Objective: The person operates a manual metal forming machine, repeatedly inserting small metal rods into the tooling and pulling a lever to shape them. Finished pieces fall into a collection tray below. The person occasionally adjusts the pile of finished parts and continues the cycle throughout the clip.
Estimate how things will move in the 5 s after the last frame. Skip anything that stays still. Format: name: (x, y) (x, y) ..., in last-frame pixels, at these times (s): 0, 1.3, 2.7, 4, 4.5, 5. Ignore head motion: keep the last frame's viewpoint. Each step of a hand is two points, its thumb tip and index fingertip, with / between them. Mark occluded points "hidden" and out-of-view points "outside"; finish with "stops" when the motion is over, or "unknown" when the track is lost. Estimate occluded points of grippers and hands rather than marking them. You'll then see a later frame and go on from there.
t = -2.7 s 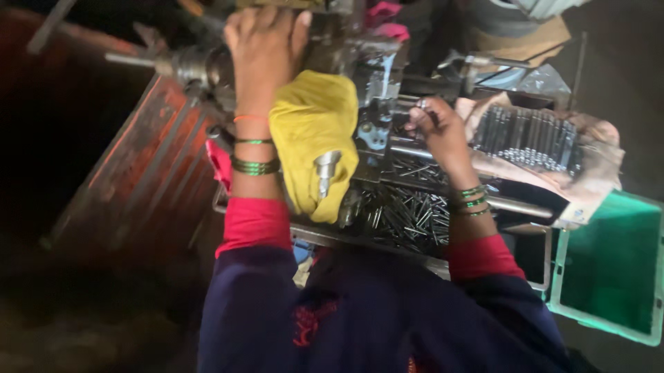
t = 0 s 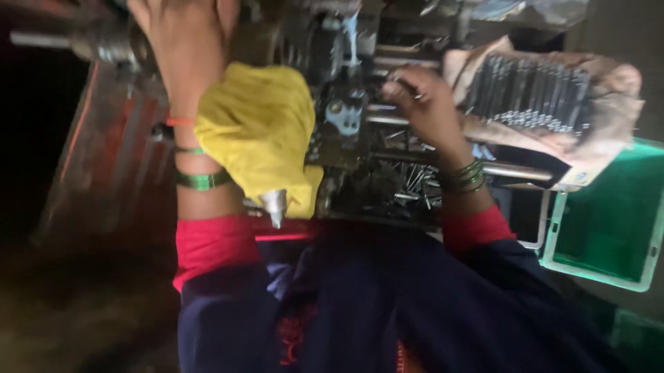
small metal rod: (407, 88) (399, 83) (402, 82) (399, 80) (400, 78) (382, 49)
left hand: (219, 2)/(211, 0) (222, 1)/(209, 11) outside/(230, 0) outside/(224, 4) outside outside
right hand: (384, 89)/(388, 84) (379, 84)/(383, 80) (385, 81)/(384, 81) (383, 81)/(382, 81) (384, 79)/(386, 82) (360, 53)/(370, 56)

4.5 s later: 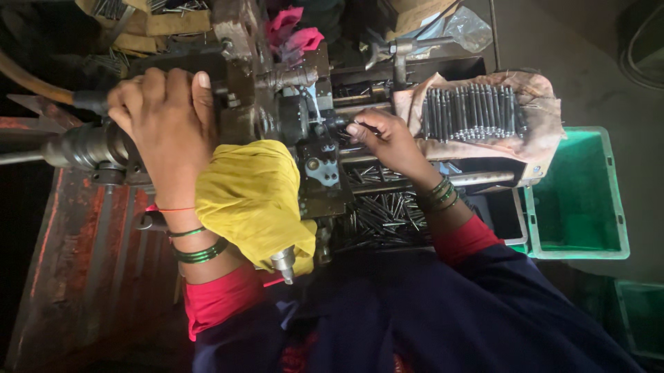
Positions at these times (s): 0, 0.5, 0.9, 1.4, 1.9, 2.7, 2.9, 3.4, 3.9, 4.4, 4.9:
small metal rod: (364, 126) (342, 106) hidden hidden hidden (366, 95) (343, 106) (323, 114) stops
left hand: (198, 86)/(190, 95) (202, 78)/(193, 94) (206, 77)/(192, 91) (203, 77)/(193, 87) (207, 74)/(197, 90) (204, 70)/(194, 83) (203, 73)/(194, 85) (204, 73)/(193, 86) (207, 73)/(194, 87) (210, 71)/(198, 85) (210, 70)/(198, 83)
right hand: (350, 131)/(352, 132) (324, 113)/(333, 114) (317, 119)/(320, 113) (322, 120)/(309, 109) (323, 118)/(320, 113) (372, 90)/(363, 84) (365, 91)/(353, 88) (340, 107)/(337, 117) (352, 127)/(327, 101) (361, 132)/(334, 108) (363, 133)/(336, 109)

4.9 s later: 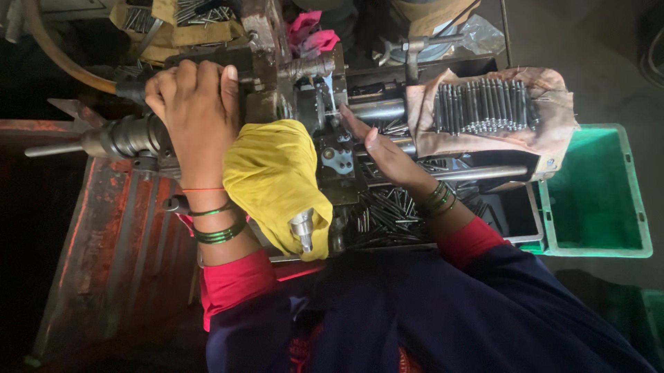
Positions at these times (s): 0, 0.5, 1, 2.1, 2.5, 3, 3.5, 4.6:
small metal rod: (331, 113) (332, 114) (336, 116) (348, 108) stops
left hand: (229, 72)/(217, 85) (229, 72)/(219, 85) (233, 73)/(221, 86) (236, 75)/(226, 83) (232, 81)/(223, 94) (237, 80)/(226, 93) (237, 81)/(227, 89) (244, 76)/(234, 88)
right hand: (371, 132)/(345, 109) (371, 132)/(345, 108) (373, 134)/(346, 113) (402, 125)/(406, 93) (522, 79)/(525, 73) (524, 79)/(532, 81) (533, 78)/(539, 86) (412, 120)/(429, 112)

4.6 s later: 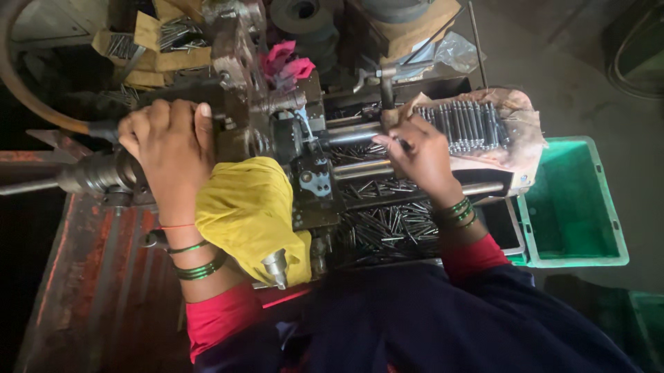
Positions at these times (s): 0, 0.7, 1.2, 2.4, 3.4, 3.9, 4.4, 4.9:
small metal rod: (399, 142) (365, 134) stops
left hand: (203, 111)/(194, 122) (208, 104)/(197, 117) (209, 103)/(196, 118) (205, 105)/(197, 117) (212, 101)/(200, 116) stops
right hand: (375, 144)/(392, 135) (355, 131)/(349, 133) (352, 138)/(350, 137) (351, 136)/(348, 136) (355, 137)/(353, 136) stops

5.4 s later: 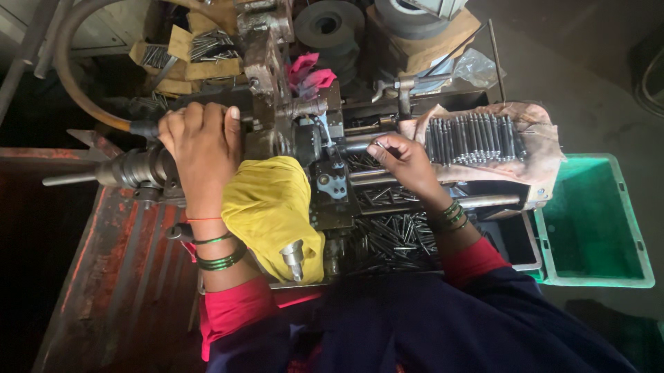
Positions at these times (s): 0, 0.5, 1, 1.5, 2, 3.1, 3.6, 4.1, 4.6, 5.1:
small metal rod: (383, 146) (386, 143) (352, 138) hidden hidden (367, 134) (351, 143) (346, 145) (339, 147) (341, 148)
left hand: (236, 110)/(224, 118) (238, 110)/(227, 117) (243, 110)/(231, 119) (245, 110)/(234, 120) (248, 110)/(237, 119) (248, 109)/(236, 118) (248, 111)/(236, 120) (251, 112)/(240, 119) (251, 111)/(238, 124) (250, 113)/(236, 126)
right hand: (370, 150)/(369, 149) (373, 145)/(371, 145) (338, 141)/(347, 142) (334, 148)/(340, 146) (339, 149)/(339, 144) (381, 121)/(372, 120) (373, 131)/(360, 130) (372, 147)/(358, 129) (367, 153)/(345, 134) (374, 168)/(351, 146)

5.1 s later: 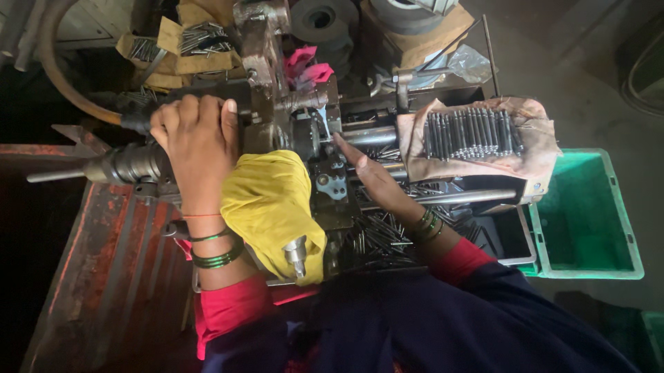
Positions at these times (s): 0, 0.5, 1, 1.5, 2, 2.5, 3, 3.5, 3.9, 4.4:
small metal rod: hidden hidden hidden hidden hidden hidden hidden hidden (456, 120) (370, 135)
left hand: (232, 104)/(218, 117) (232, 103)/(220, 118) (230, 106)/(221, 117) (234, 104)/(223, 116) (232, 104)/(223, 115) (220, 116)/(211, 121) (217, 115)/(208, 124) (217, 113)/(208, 123) stops

